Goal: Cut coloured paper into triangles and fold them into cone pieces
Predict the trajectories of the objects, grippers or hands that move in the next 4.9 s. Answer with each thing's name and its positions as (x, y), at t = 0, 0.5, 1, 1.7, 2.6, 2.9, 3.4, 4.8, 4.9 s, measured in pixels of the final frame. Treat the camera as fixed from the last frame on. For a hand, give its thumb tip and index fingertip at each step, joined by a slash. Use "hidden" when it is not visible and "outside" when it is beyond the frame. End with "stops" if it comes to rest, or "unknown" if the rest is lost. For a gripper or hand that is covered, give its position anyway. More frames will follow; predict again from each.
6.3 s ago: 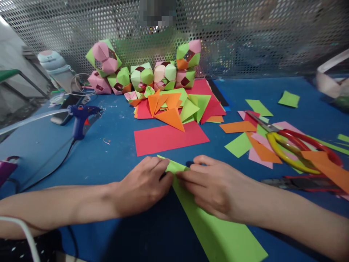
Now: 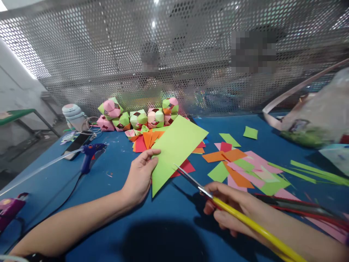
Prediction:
green paper sheet: (176, 148) (174, 162) (179, 160) (181, 158) (181, 161) (179, 163) (185, 164) (183, 178) (180, 178)
red and yellow scissors: (215, 200) (215, 200) (218, 203) (219, 206) (219, 207) (217, 206) (216, 207) (213, 208) (213, 208)
left hand: (162, 158)/(159, 152) (170, 171)/(164, 154) (173, 174)/(166, 155) (175, 177)/(166, 156) (176, 178)/(167, 157) (175, 178)/(167, 157) (180, 183)/(170, 156) (188, 192)/(173, 168) (190, 195)/(175, 170)
right hand: (211, 216)/(202, 202) (208, 210)/(202, 202) (211, 211)/(203, 204) (211, 217)/(203, 205) (211, 211)/(206, 209) (207, 221)/(206, 213) (204, 220)/(203, 212) (201, 215)/(198, 207) (201, 217)/(198, 207)

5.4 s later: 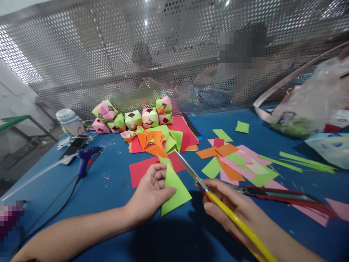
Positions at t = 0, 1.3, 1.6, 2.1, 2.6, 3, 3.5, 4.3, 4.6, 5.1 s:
green paper sheet: (164, 162) (173, 157) (190, 171) (202, 213) (201, 208) (193, 212) (197, 212) (194, 214) stops
folded green paper triangle: (174, 194) (167, 223) stops
red and yellow scissors: (209, 194) (214, 179) (221, 180) stops
left hand: (180, 189)/(168, 170) (164, 173)/(159, 154) (177, 189)/(165, 160) (184, 186)/(178, 190) (179, 185)/(180, 183) (172, 183)/(178, 186) (172, 186)/(178, 190) (171, 185)/(174, 188) stops
right hand: (199, 202)/(195, 193) (215, 183)/(213, 171) (201, 178)/(191, 177) (195, 189)/(199, 193) (204, 189)/(201, 193) (199, 193)/(192, 196) (200, 193)/(193, 195) (196, 210)/(187, 208) (197, 211)/(187, 209) (198, 213)/(187, 210)

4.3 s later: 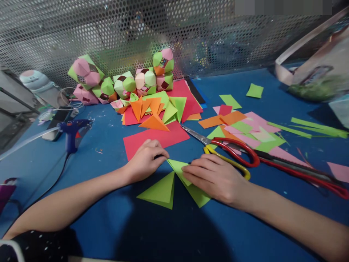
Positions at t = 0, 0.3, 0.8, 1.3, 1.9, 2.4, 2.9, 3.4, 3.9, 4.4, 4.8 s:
green paper sheet: (189, 183) (189, 183) (189, 183) (189, 183) (188, 181) (187, 179) (188, 180) (189, 180) (192, 179) (194, 182) (197, 181)
left hand: (166, 157)/(169, 160) (166, 157)/(170, 162) (165, 156)/(170, 161) (165, 156)/(170, 161) (164, 155)/(169, 159) (170, 159)/(172, 162) (165, 155)/(170, 157) (195, 213)/(185, 173) (196, 235)/(190, 181) (198, 239)/(190, 182) (193, 233)/(192, 184)
right hand: (193, 179)/(182, 178) (193, 181)/(183, 179) (195, 182)/(183, 179) (194, 182)/(182, 180) (191, 186)/(181, 182) (192, 190)/(181, 182) (198, 191)/(188, 191) (196, 189)/(195, 193) (200, 189)/(194, 193) (190, 211)/(193, 170) (201, 190)/(207, 172)

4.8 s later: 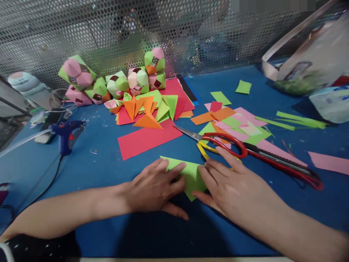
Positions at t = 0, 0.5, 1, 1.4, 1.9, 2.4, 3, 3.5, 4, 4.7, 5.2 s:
green paper sheet: (189, 176) (187, 176) (185, 169) (187, 165) (159, 129) (151, 123) (143, 119) (149, 127) (152, 129) (152, 131) (158, 139)
red and yellow scissors: (211, 143) (211, 143) (211, 143) (211, 143) (212, 143) (215, 138) (200, 159) (196, 161) (195, 162) (195, 164) (195, 165)
left hand: (186, 227)/(185, 179) (191, 226)/(185, 189) (178, 166)/(179, 167) (181, 168)/(176, 175) (158, 134)/(152, 132) (151, 131)/(145, 126) (142, 128)/(137, 122) (149, 134)/(146, 129) (153, 137)/(150, 129) (154, 137)/(152, 129) (161, 145)/(161, 135)
right hand: (193, 185)/(199, 167) (196, 167)/(194, 167) (194, 163)/(183, 163) (197, 147)/(187, 146) (217, 143)/(212, 133) (208, 144)/(203, 128) (198, 168)/(186, 153) (189, 172)/(179, 155) (189, 173)/(179, 158) stops

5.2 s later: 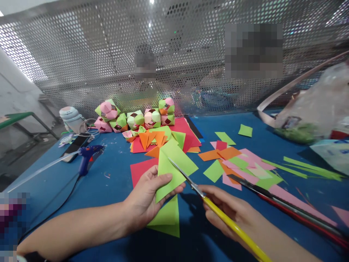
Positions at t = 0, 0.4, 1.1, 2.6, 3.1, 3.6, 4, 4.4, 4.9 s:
green paper sheet: (172, 170) (173, 170) (175, 183) (144, 141) (152, 141) stops
green paper offcut strip: hidden hidden (187, 163) (175, 185) (175, 185) (184, 185) (194, 180) (196, 178) hidden
red and yellow scissors: (207, 201) (206, 201) (206, 201) (212, 189) (211, 191) (220, 181) (229, 172) (238, 166) (236, 166)
left hand: (175, 175)/(175, 167) (175, 176)/(175, 167) (180, 185)/(183, 179) (139, 147)/(144, 140) (148, 158)/(155, 151) (175, 180)/(173, 185) (185, 189)/(188, 183) (190, 177)/(192, 177) (195, 175)/(197, 175)
right hand: (199, 209)/(192, 195) (198, 208)/(190, 198) (198, 211)/(190, 197) (202, 190)/(199, 182) (200, 194)/(199, 180) unknown

